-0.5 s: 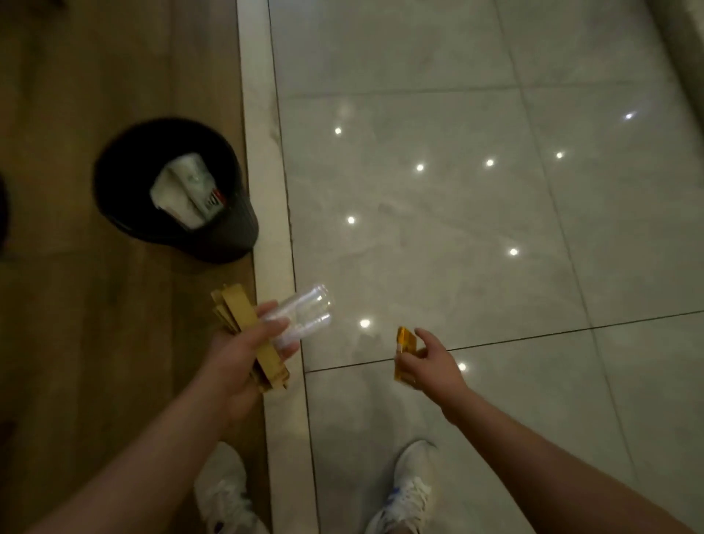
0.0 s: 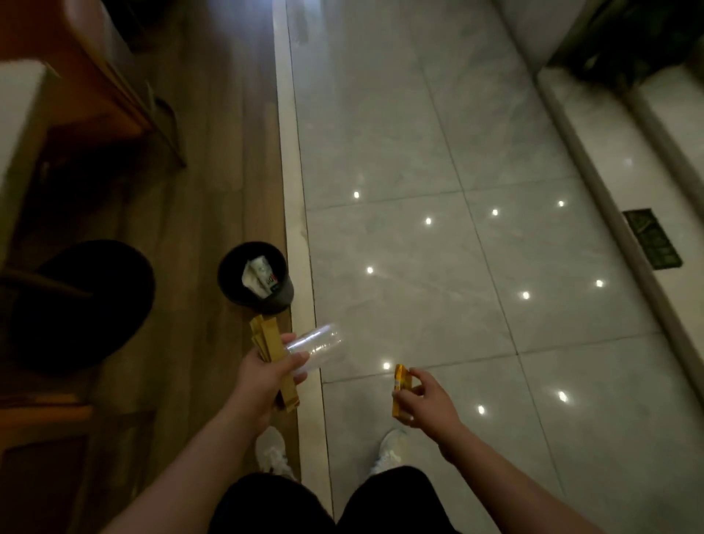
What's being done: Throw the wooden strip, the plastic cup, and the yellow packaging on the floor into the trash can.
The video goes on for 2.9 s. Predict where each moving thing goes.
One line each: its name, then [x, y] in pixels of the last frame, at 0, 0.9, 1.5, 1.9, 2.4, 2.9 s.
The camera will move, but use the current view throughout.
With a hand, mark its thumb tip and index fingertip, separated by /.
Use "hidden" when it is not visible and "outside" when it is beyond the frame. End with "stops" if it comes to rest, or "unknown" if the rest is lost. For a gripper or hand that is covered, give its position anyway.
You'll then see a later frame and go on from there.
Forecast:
wooden strips: [275, 361] [232, 245] [178, 214] [218, 210] [228, 251] [237, 273]
clear plastic cup: [315, 347] [262, 216] [191, 184] [211, 187] [224, 227] [232, 259]
yellow packaging: [401, 392] [386, 220] [257, 141] [220, 135] [221, 196] [229, 245]
left hand: [303, 359]/[297, 340] [251, 221]/[243, 217] [185, 190]/[172, 196] [215, 192]/[206, 205] [233, 230]/[227, 239] [232, 253]/[238, 271]
right hand: [396, 394]/[404, 373] [374, 215]/[382, 202] [248, 138]/[250, 137] [221, 134]/[222, 138] [217, 198]/[216, 203] [230, 246]/[225, 252]

